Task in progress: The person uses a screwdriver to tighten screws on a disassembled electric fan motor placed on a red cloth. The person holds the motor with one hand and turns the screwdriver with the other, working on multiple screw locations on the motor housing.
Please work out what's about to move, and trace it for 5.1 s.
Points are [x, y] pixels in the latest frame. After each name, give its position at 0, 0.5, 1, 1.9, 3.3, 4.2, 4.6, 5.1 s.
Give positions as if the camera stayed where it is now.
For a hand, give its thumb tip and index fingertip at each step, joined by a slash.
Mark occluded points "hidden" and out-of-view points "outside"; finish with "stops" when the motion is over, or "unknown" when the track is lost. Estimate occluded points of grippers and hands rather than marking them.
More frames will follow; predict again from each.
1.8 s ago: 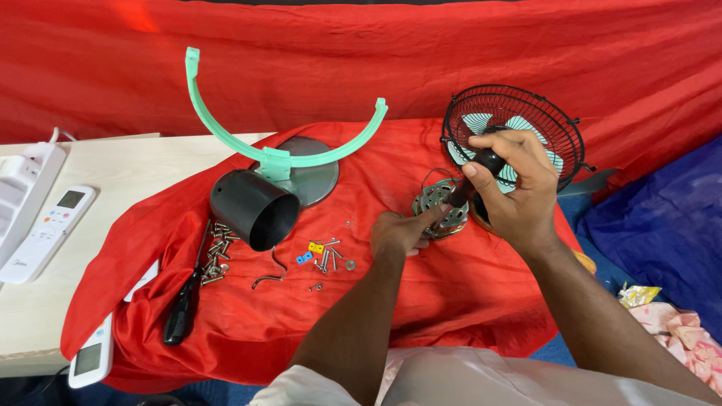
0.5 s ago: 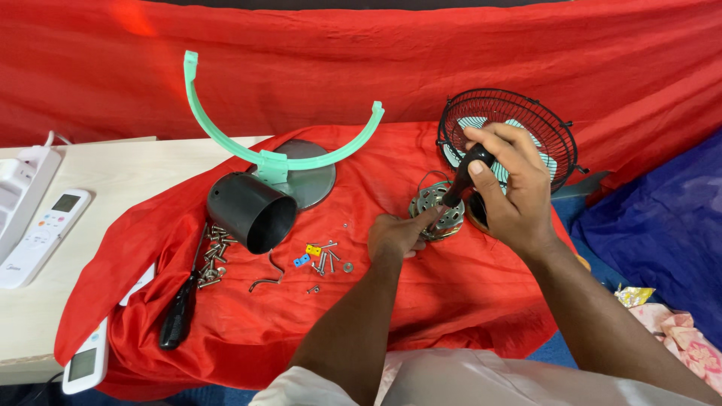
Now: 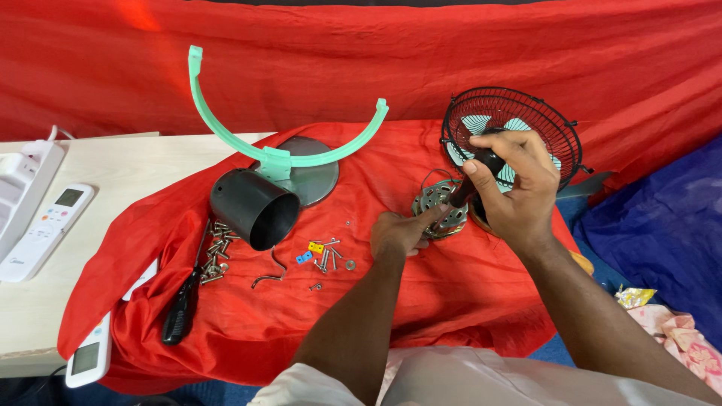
right hand: [466, 161]/[475, 137] [469, 163]/[472, 134] [480, 162]/[471, 132] [485, 160]/[474, 130] [478, 165]/[470, 136] [473, 164]/[476, 137] [479, 162]/[470, 133] [479, 163]/[467, 131]

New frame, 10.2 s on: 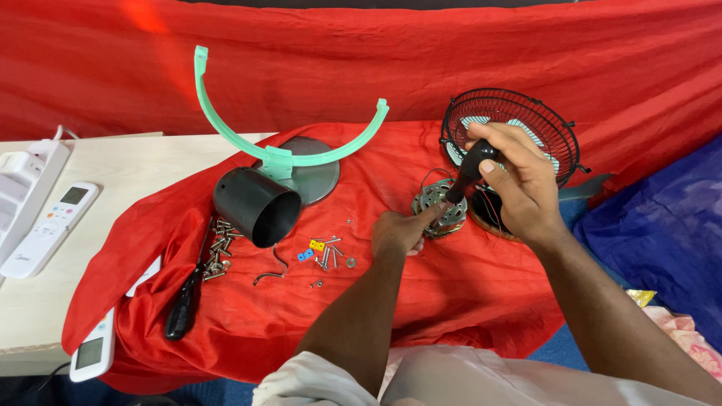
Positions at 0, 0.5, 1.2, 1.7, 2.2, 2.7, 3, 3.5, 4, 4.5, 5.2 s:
black-handled screwdriver: [465, 178] [467, 184] [468, 184] [468, 183] [467, 184] [465, 183] [468, 186] [467, 186] [471, 190] [483, 194] [495, 184]
left hand: [443, 206]/[419, 236] [445, 206]/[420, 236] [444, 207]/[419, 237] [444, 207]/[420, 238] [445, 207]/[419, 236] [445, 207]/[419, 236] [445, 207]/[419, 237] [444, 208]/[417, 236] [443, 206]/[418, 240] [459, 210]/[457, 235] [459, 236]/[450, 170]
right hand: [482, 161]/[473, 129] [474, 161]/[480, 137] [475, 162]/[479, 139] [482, 171]/[476, 145] [491, 170]/[478, 147] [491, 168]/[472, 140] [498, 171]/[477, 147] [492, 173]/[479, 145] [485, 171]/[488, 145] [510, 179]/[499, 153] [514, 164]/[519, 128]

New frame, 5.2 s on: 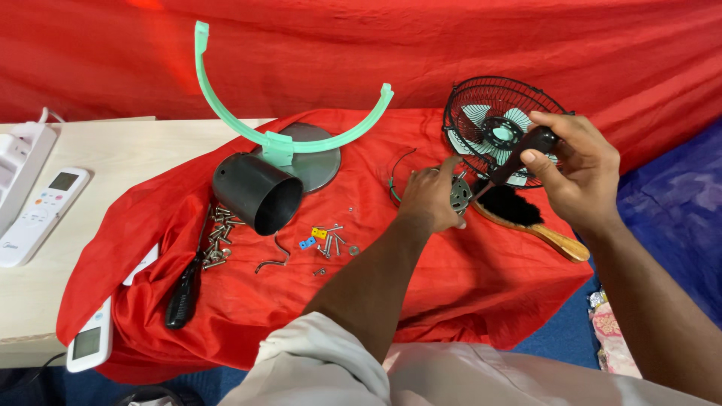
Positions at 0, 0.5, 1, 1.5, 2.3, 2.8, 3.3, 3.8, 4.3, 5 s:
black-handled screwdriver: [504, 171] [503, 167] [509, 166] [512, 166] [508, 169] [509, 168] [509, 167] [516, 169] stops
left hand: [462, 225]/[453, 159] [467, 220]/[460, 169] [464, 223]/[461, 171] [465, 223]/[459, 172] [472, 215]/[453, 174] [458, 219]/[452, 171] [456, 225]/[448, 173] stops
right hand: [523, 151]/[530, 113] [541, 142]/[535, 112] [549, 143]/[543, 113] [548, 140]/[545, 102] [523, 143]/[530, 114] [524, 142]/[537, 113] [536, 146]/[537, 109] [548, 150]/[542, 117] [560, 144]/[549, 120] [541, 138]/[539, 109]

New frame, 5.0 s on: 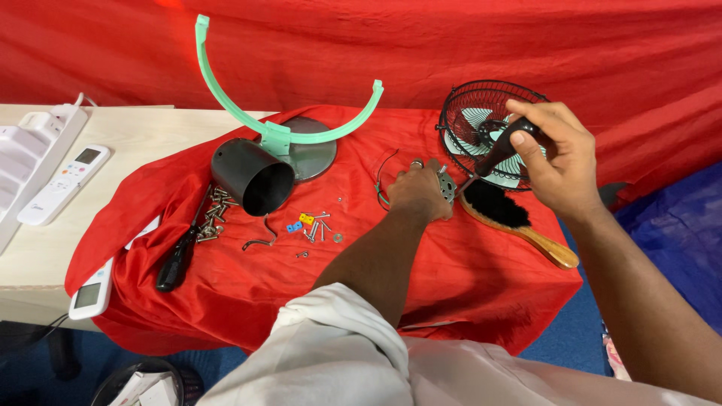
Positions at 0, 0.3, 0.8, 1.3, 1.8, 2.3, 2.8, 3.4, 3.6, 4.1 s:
right hand: [512, 132]/[510, 102] [523, 131]/[516, 100] [518, 126]/[514, 99] [501, 131]/[509, 105] [501, 127]/[512, 102] [492, 134]/[500, 106] [495, 138]/[502, 112] [498, 134]/[506, 108] [510, 134]/[508, 98] [514, 130]/[525, 99]

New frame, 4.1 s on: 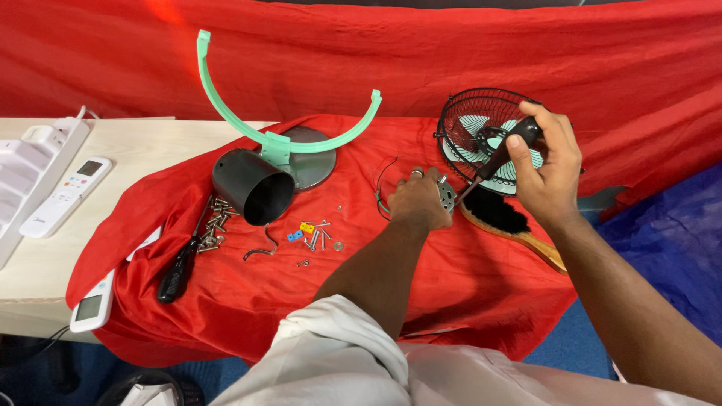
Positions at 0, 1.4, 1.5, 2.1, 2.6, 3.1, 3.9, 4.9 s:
black-handled screwdriver: [492, 165] [477, 152] [477, 152] [475, 150] [475, 149] stops
round metal fan motor with wires: [433, 196] [428, 214] stops
left hand: [445, 221]/[434, 178] [434, 222]/[443, 206] [435, 227]/[440, 211] [446, 228]/[441, 204] [448, 228]/[442, 194] stops
right hand: [512, 137]/[523, 106] [502, 134]/[504, 97] [497, 135]/[501, 99] [493, 123]/[502, 96] [495, 127]/[498, 96] [494, 128]/[497, 96] [498, 123]/[495, 86] [487, 125]/[492, 93]

